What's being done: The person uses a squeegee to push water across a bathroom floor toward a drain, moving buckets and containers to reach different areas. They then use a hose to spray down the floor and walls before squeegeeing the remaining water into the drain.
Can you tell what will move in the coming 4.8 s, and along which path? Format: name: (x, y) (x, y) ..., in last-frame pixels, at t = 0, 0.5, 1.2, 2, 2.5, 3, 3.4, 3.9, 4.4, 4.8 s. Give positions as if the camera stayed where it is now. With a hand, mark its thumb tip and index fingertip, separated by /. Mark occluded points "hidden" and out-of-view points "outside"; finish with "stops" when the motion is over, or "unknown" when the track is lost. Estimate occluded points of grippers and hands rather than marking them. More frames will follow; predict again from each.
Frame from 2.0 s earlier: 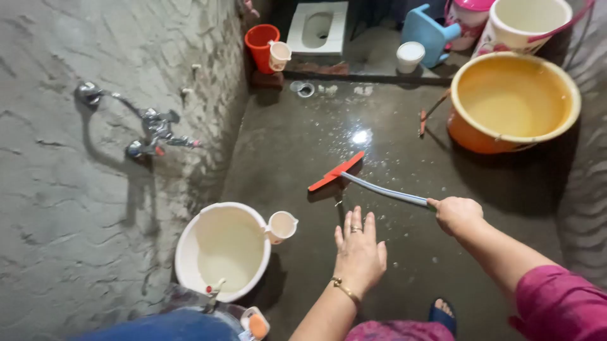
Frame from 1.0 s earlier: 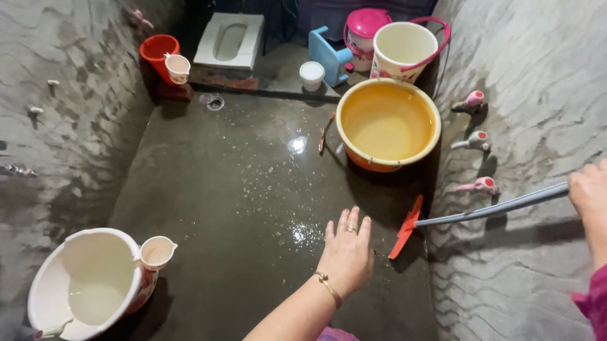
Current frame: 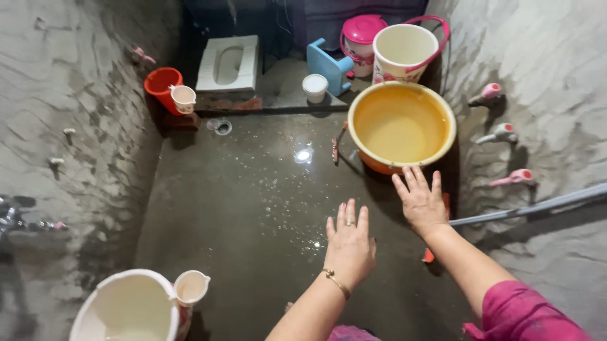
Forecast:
short-handled orange squeegee: (339, 141) (339, 141) (328, 149) (314, 160) (288, 165) (270, 170) (268, 187) (256, 195) (245, 205) (225, 202)
left hand: (372, 242)/(362, 207) (326, 187)/(316, 164) (306, 170)/(299, 159) (299, 181)/(293, 170) (294, 179)/(294, 170) (283, 177)/(283, 176) (283, 193)/(282, 191) (272, 198)/(271, 197) (262, 204)/(261, 204) (241, 201)/(241, 200)
right hand: (409, 193)/(397, 172) (353, 165)/(343, 147) (338, 152)/(336, 145) (336, 167)/(332, 163) (301, 183)/(301, 181) (291, 182)/(290, 182) (296, 198)/(292, 196) (286, 202)/(284, 201) (275, 207)/(273, 208) (249, 203)/(249, 203)

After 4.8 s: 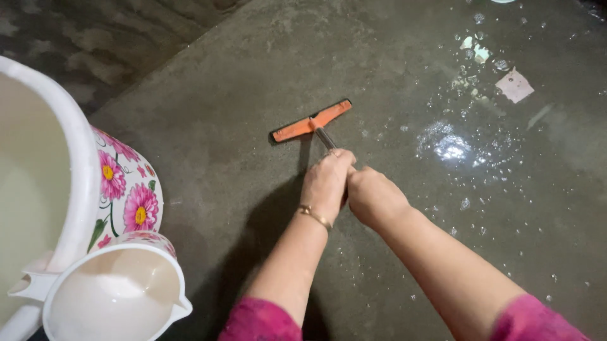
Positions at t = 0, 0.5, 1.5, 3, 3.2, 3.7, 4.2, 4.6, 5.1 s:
short-handled orange squeegee: (320, 132) (338, 128) (416, 182) (465, 273) (562, 267) outside outside outside outside
left hand: (348, 167)/(351, 164) (363, 166)/(367, 163) (443, 238)/(446, 229) (413, 338)/(409, 304) (523, 294)/(516, 274) outside outside outside outside
right hand: (358, 187)/(356, 183) (368, 189)/(366, 180) (442, 264)/(441, 263) (429, 312)/(439, 299) (501, 277)/(513, 259) outside outside outside outside

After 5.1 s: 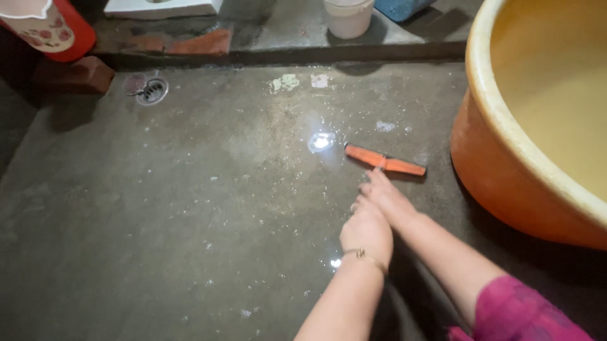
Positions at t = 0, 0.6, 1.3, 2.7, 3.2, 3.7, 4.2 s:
short-handled orange squeegee: (381, 166) (351, 170) (338, 200) (270, 232) (241, 200) (218, 186) (183, 195)
left hand: (368, 212)/(363, 209) (351, 224)/(338, 211) (345, 252)/(339, 242) unknown
right hand: (361, 185)/(363, 180) (338, 205)/(338, 190) (333, 243)/(330, 230) (266, 265)/(261, 253) (247, 226)/(244, 221) (237, 222)/(232, 218) (213, 225)/(199, 223)

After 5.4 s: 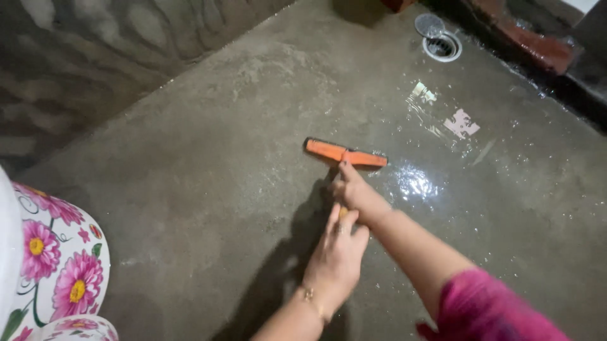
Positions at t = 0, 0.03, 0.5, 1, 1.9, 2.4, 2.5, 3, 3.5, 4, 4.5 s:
short-handled orange squeegee: (344, 160) (346, 156) (322, 171) (372, 220) (424, 173) (465, 208) (468, 200) (500, 232) (527, 309) (540, 207) outside
left hand: (355, 247)/(361, 230) (355, 237)/(359, 225) (345, 286)/(347, 278) unknown
right hand: (340, 202)/(332, 192) (340, 196)/(332, 185) (318, 221)/(312, 211) (365, 265)/(357, 250) (413, 209)/(401, 199) (450, 231)/(451, 208) (447, 214)/(446, 196) (480, 260)/(476, 239) outside (548, 262)/(545, 253) outside

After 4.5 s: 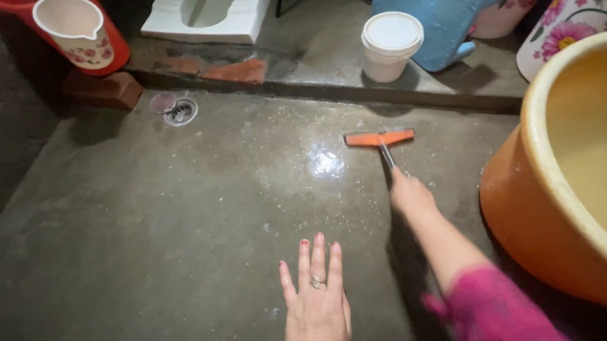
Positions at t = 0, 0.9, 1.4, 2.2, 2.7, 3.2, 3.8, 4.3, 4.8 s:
short-handled orange squeegee: (385, 150) (403, 185) (381, 158) (332, 173) (299, 208) (300, 258) (272, 253) (229, 213) (206, 254)
left hand: (340, 292)/(331, 245) (338, 296)/(332, 241) (322, 296)/(318, 244) (300, 296)/(288, 242) (267, 283)/(258, 239) (268, 271)/(263, 234) (246, 298)/(244, 263) (217, 297)/(212, 258) (195, 302)/(184, 267)
right hand: (400, 187)/(396, 173) (421, 228)/(421, 207) (395, 194)/(395, 177) (347, 211)/(346, 192) (333, 244)/(325, 220) (339, 303)/(326, 270) (307, 305)/(300, 270) (259, 252)/(254, 224) (251, 294)/(240, 264)

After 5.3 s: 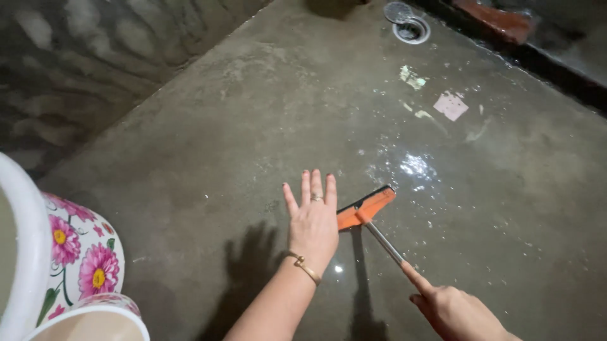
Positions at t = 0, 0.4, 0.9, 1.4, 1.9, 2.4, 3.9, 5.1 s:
short-handled orange squeegee: (371, 226) (317, 144) (313, 165) (387, 186) (399, 149) (475, 158) outside outside
left hand: (324, 212)/(328, 172) (306, 214)/(306, 176) (301, 209)/(299, 172) (337, 204)/(339, 170) (409, 235)/(419, 204) (435, 256)/(453, 224) outside outside
right hand: (414, 294)/(406, 253) (338, 187)/(335, 161) (343, 209)/(337, 181) (419, 241)/(413, 208) (426, 190)/(422, 166) (492, 204)/(492, 180) outside outside

